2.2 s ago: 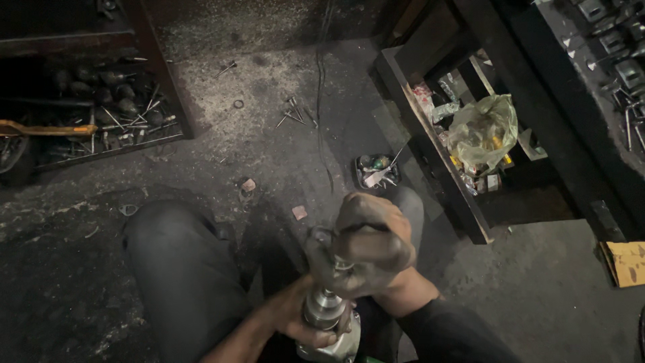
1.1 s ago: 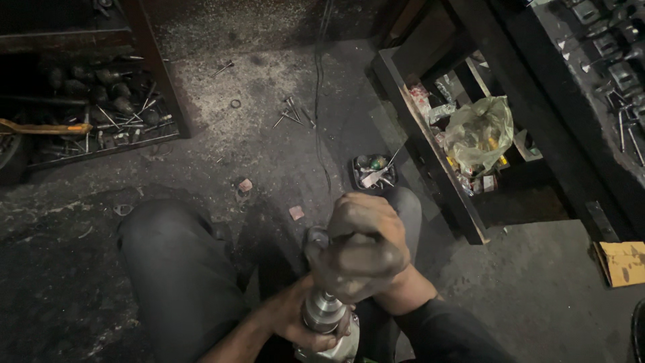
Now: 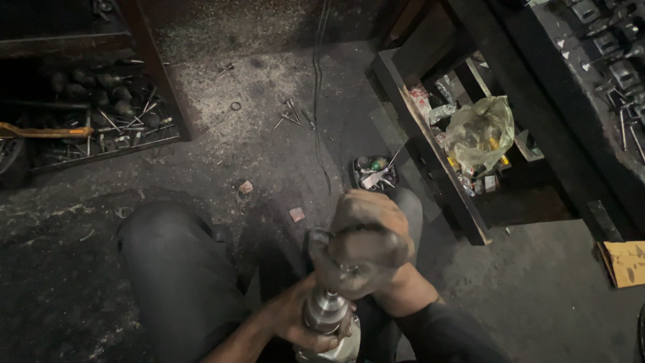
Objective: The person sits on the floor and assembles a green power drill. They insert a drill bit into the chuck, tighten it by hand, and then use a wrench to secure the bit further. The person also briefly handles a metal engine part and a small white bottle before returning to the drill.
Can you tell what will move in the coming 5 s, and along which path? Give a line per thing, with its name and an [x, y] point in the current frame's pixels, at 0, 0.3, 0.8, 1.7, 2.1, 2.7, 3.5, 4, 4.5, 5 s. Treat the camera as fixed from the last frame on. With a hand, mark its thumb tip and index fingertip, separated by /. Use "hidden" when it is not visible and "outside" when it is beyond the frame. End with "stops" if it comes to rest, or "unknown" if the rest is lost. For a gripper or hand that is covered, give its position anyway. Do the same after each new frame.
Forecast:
green power drill: [329, 334] [329, 332] [319, 323] [320, 321] [331, 333] [327, 336] [326, 333] [319, 315] [299, 284] [300, 282]
steel engine valve: [346, 272] [346, 266] [324, 228] [319, 233] [345, 265] [348, 273] [328, 228] [319, 205] [286, 164] [288, 162]
dark abrasive piece: hidden hidden hidden [322, 181] [356, 243] hidden hidden [345, 161] [291, 169] [295, 164]
left hand: [332, 344]/[353, 306] [333, 342]/[350, 306] [324, 327]/[337, 304] [321, 329]/[334, 306] [331, 349]/[353, 315] [330, 348]/[345, 322] [329, 346]/[340, 326] [318, 298]/[333, 278] [294, 241]/[306, 238] [293, 236]/[307, 231]
right hand: [313, 241]/[348, 245] [313, 244]/[349, 247] [414, 193]/[422, 175] [339, 177]/[316, 157] [317, 286]/[331, 245] [303, 256]/[333, 249] [307, 242]/[331, 250] [359, 154]/[343, 144] [293, 153]/[285, 150] [301, 144]/[295, 141]

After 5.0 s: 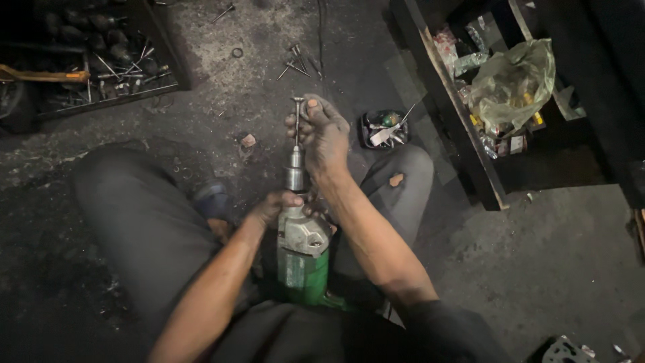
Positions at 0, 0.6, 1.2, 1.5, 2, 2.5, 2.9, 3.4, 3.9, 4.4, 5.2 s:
green power drill: [303, 247] [303, 240] [298, 220] [302, 228] [308, 252] [305, 253] [302, 249] [305, 254] [308, 254] [304, 248] [301, 243]
steel engine valve: [297, 120] [287, 117] [248, 125] [251, 124] [281, 131] [291, 131] [287, 119] stops
small reddish sandpaper piece: hidden hidden hidden hidden [269, 124] [286, 128] [289, 114] [288, 125] [289, 141] [288, 121] [286, 115]
left hand: [299, 200]/[314, 195] [298, 210]/[309, 198] [288, 210]/[293, 198] [290, 210]/[294, 200] [297, 212]/[307, 205] [297, 212]/[309, 208] [295, 203]/[306, 203] [299, 208]/[311, 206] [300, 210]/[312, 207] [298, 204]/[311, 204] [298, 195]/[307, 197]
right hand: [312, 100]/[305, 96] [303, 145]/[300, 138] [299, 163]/[304, 150] [289, 152]/[292, 146] [290, 117]/[269, 120] [301, 121]/[288, 124] [285, 110]/[284, 124] [287, 123]/[283, 135] [288, 130]/[278, 136] [290, 111]/[281, 117] [294, 108]/[282, 109]

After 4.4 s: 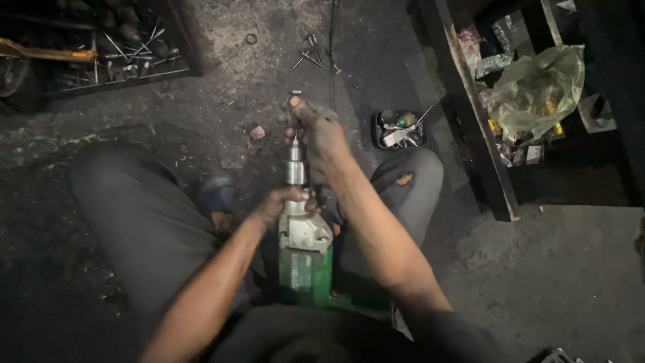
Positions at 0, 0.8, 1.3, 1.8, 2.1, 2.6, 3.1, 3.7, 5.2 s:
small reddish sandpaper piece: [293, 111] [291, 105] [300, 89] [304, 83] [298, 87] [306, 83] [301, 104] [303, 107] [305, 107]
left hand: [301, 197]/[315, 197] [301, 188]/[310, 190] [306, 192]/[315, 193] [309, 192]/[317, 193] [310, 190]/[317, 193] [311, 191]/[318, 191] [312, 187]/[318, 189] stops
right hand: [296, 100]/[286, 107] [301, 98]/[288, 99] [304, 92]/[297, 79] [309, 86]/[299, 79] [301, 93]/[298, 78] [315, 88]/[300, 83] [306, 93]/[297, 97] [310, 98]/[299, 97] [310, 96]/[297, 100]

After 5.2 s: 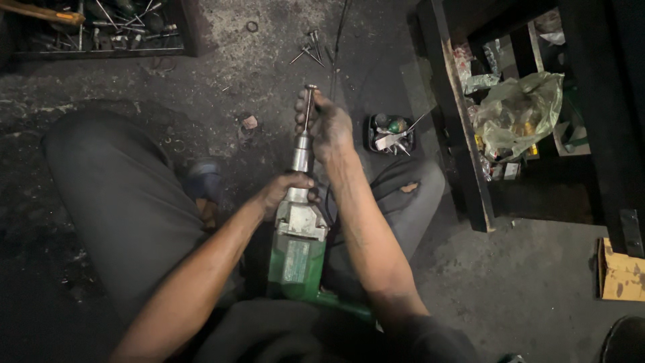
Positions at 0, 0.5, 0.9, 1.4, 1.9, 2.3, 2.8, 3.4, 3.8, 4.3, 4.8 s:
green power drill: [299, 232] [299, 232] [298, 233] [300, 235] [303, 237] [308, 250] [321, 292] [318, 284] [285, 241] [290, 221] [255, 103]
steel engine valve: [307, 109] [308, 111] [309, 112] [311, 112] [313, 112] [326, 126] [367, 207] [261, 162] [194, 133] [128, 105] outside
small reddish sandpaper piece: [310, 105] [311, 107] [311, 107] [314, 85] [315, 80] hidden hidden hidden hidden hidden hidden
left hand: [308, 182]/[312, 187] [310, 184]/[314, 187] [309, 183]/[313, 187] [311, 187]/[315, 192] [314, 188]/[318, 193] [323, 201]/[328, 200] [327, 293]/[336, 280] [322, 288]/[336, 265] [273, 184]/[278, 164] [241, 173]/[239, 147] [194, 121]/[176, 100]
right hand: [317, 94]/[303, 96] [320, 99]/[305, 96] [321, 100]/[306, 96] [324, 90]/[312, 78] [332, 82]/[315, 80] [319, 92]/[331, 89] [343, 186]/[378, 170] [331, 201]/[360, 205] [355, 261]/[336, 222] [368, 242]/[350, 219] [342, 224]/[329, 184]

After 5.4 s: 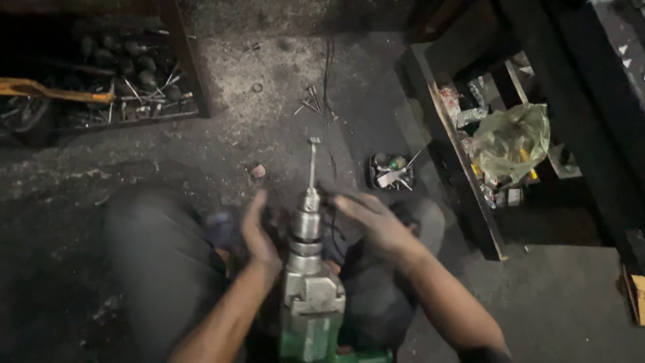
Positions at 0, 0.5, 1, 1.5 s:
green power drill: [311, 297] [314, 247] [301, 231] [317, 247]
steel engine valve: [312, 163] [273, 155] [258, 99] [240, 31]
steel engine valve: [299, 108] [299, 108] [306, 90] [300, 108]
left hand: [267, 195]/[289, 200] [321, 214]/[319, 213] [320, 221]/[309, 207] [297, 201]/[315, 209]
right hand: [337, 208]/[322, 202] [279, 146]/[269, 148] [312, 102]/[315, 94] [295, 109]/[292, 106]

